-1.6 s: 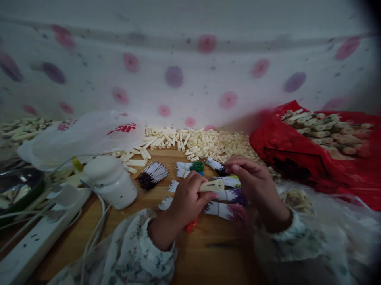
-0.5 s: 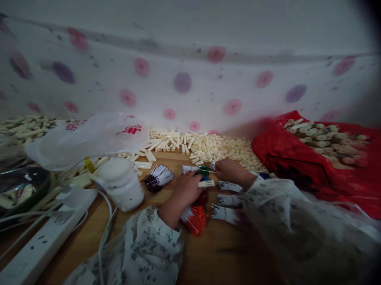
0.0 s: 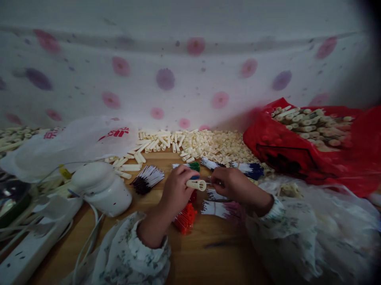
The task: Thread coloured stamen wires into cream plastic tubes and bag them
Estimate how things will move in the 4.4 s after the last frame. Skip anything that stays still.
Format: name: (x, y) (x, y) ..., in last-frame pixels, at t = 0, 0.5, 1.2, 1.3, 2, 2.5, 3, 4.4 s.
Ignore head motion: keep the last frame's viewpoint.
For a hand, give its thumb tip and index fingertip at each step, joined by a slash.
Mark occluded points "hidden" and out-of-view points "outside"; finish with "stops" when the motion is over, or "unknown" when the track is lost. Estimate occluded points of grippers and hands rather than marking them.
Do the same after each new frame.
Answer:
cream slotted plastic tube: (196, 184) (193, 181) (189, 189) (191, 188) (199, 189) (206, 184) (205, 179) (189, 172)
green-tipped white wire: (211, 184) (211, 184) (228, 197) (233, 200) (207, 190) hidden hidden hidden
left hand: (191, 182)/(200, 179) (207, 185)/(206, 190) (198, 178)/(200, 180) (199, 179)/(200, 185) (206, 188)/(204, 180) (206, 188)/(204, 181) (203, 182)/(199, 179) (180, 179)/(188, 175)
right hand: (215, 183)/(213, 185) (213, 178)/(208, 176) (263, 193)/(257, 190) (257, 218)/(249, 214) (214, 189)/(205, 189) (220, 181)/(217, 185) (213, 179)/(211, 182) (194, 174)/(193, 175)

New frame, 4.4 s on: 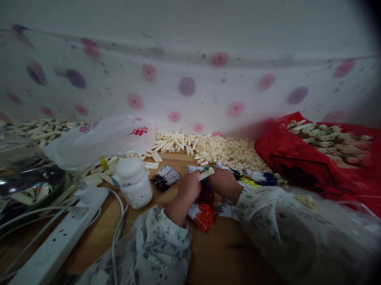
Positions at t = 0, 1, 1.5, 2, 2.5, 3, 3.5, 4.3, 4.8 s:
cream slotted plastic tube: (206, 174) (210, 175) (213, 180) (213, 187) (215, 189) (223, 183) (224, 180) (199, 171) (204, 175)
light-blue-tipped white wire: hidden (224, 180) (228, 186) (268, 195) (242, 188) (232, 184) hidden hidden hidden
left hand: (197, 180)/(204, 177) (224, 182)/(222, 186) (230, 188)/(226, 197) (220, 181)/(220, 188) (221, 185)/(220, 189) (223, 184)/(222, 181) (225, 184)/(217, 179) (201, 175)/(200, 176) (199, 183)/(200, 186)
right hand: (211, 177)/(209, 178) (233, 179)/(228, 173) (233, 185)/(231, 183) (274, 205)/(274, 204) (249, 197)/(250, 192) (238, 186)/(235, 184) (236, 182)/(235, 183) (211, 189)/(210, 192) (213, 190)/(210, 190)

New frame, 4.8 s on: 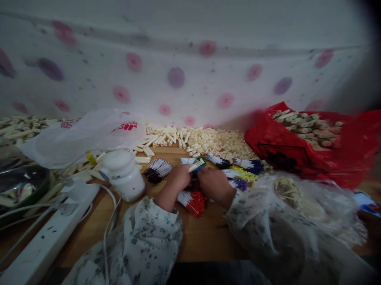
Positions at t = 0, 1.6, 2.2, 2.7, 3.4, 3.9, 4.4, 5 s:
cream slotted plastic tube: (196, 165) (207, 175) (210, 176) (218, 173) (216, 170) (197, 156) (197, 162) (196, 162)
dark-red-tipped white wire: hidden (247, 181) (222, 176) hidden hidden hidden hidden hidden
left hand: (191, 173)/(193, 176) (217, 172)/(216, 172) (220, 177)/(217, 173) (217, 174)/(218, 170) (216, 171)/(210, 166) (197, 157)/(198, 165) (196, 160)/(197, 169) (191, 161)/(195, 169)
right hand: (204, 178)/(202, 179) (272, 196)/(269, 194) (227, 178)/(226, 177) (230, 174)/(230, 175) (228, 172)/(223, 173) unknown

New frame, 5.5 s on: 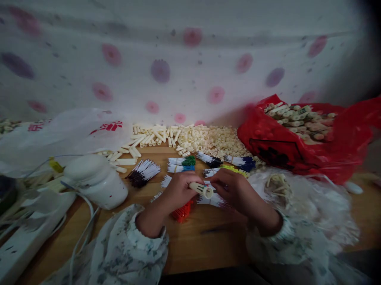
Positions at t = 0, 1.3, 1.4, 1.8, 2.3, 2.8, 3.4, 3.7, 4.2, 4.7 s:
cream slotted plastic tube: (201, 189) (187, 182) (188, 182) (198, 181) (203, 181) (202, 178) (173, 166) (186, 181) (212, 218) (206, 205)
orange-tipped white wire: (207, 183) (208, 193) (206, 191) (207, 184) hidden hidden hidden hidden hidden hidden
left hand: (199, 187)/(203, 190) (197, 175)/(197, 177) (197, 175)/(197, 177) (199, 182)/(200, 166) (200, 180)/(202, 170) (194, 175)/(198, 168) (183, 164)/(181, 169) (197, 176)/(197, 181) (210, 203)/(216, 209) unknown
right hand: (214, 184)/(210, 186) (225, 214)/(219, 210) (219, 209)/(213, 206) (213, 187)/(207, 181) (216, 183)/(214, 183) (215, 183)/(209, 183) (210, 192)/(208, 198) (226, 204)/(224, 204) (227, 202)/(227, 204) (254, 202)/(254, 208)

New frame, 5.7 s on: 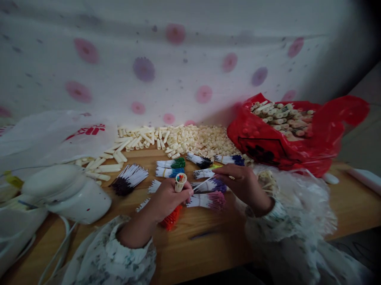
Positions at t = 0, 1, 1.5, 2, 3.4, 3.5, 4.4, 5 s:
cream slotted plastic tube: (180, 182) (179, 183) (179, 186) (181, 195) (188, 192) (189, 192) (192, 190) (186, 177)
pink-tipped white wire: (204, 182) (196, 190) (198, 193) hidden (199, 198) (198, 198) hidden hidden
left hand: (194, 191)/(192, 198) (197, 190)/(197, 195) (198, 194)/(199, 200) (191, 187)/(190, 192) (187, 193)/(195, 188) (188, 194)/(195, 188) (189, 193)/(188, 178) (188, 182)/(184, 178)
right hand: (215, 177)/(211, 174) (204, 185)/(200, 179) (204, 191)/(201, 190) unknown

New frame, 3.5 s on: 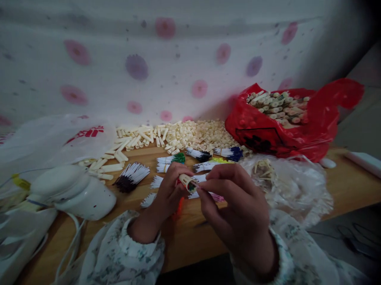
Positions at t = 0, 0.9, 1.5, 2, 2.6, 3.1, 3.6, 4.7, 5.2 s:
cream slotted plastic tube: (188, 183) (191, 181) (185, 170) (188, 180) (192, 183) (205, 193) (201, 190) (184, 179) (177, 179)
left hand: (187, 184)/(194, 179) (189, 184)/(187, 170) (187, 174)/(184, 171) (195, 177)/(196, 181) (202, 182)/(207, 182) (201, 191)/(209, 188) (197, 189)/(209, 187) (201, 182)/(202, 186) (198, 183)/(200, 187)
right hand: (203, 190)/(199, 190) (204, 184)/(200, 184) (228, 166)/(222, 165) (222, 167)/(218, 170) (217, 174)/(218, 176) (222, 173)/(221, 173) (221, 174)/(221, 175) (208, 172)/(202, 166) (203, 170)/(199, 166)

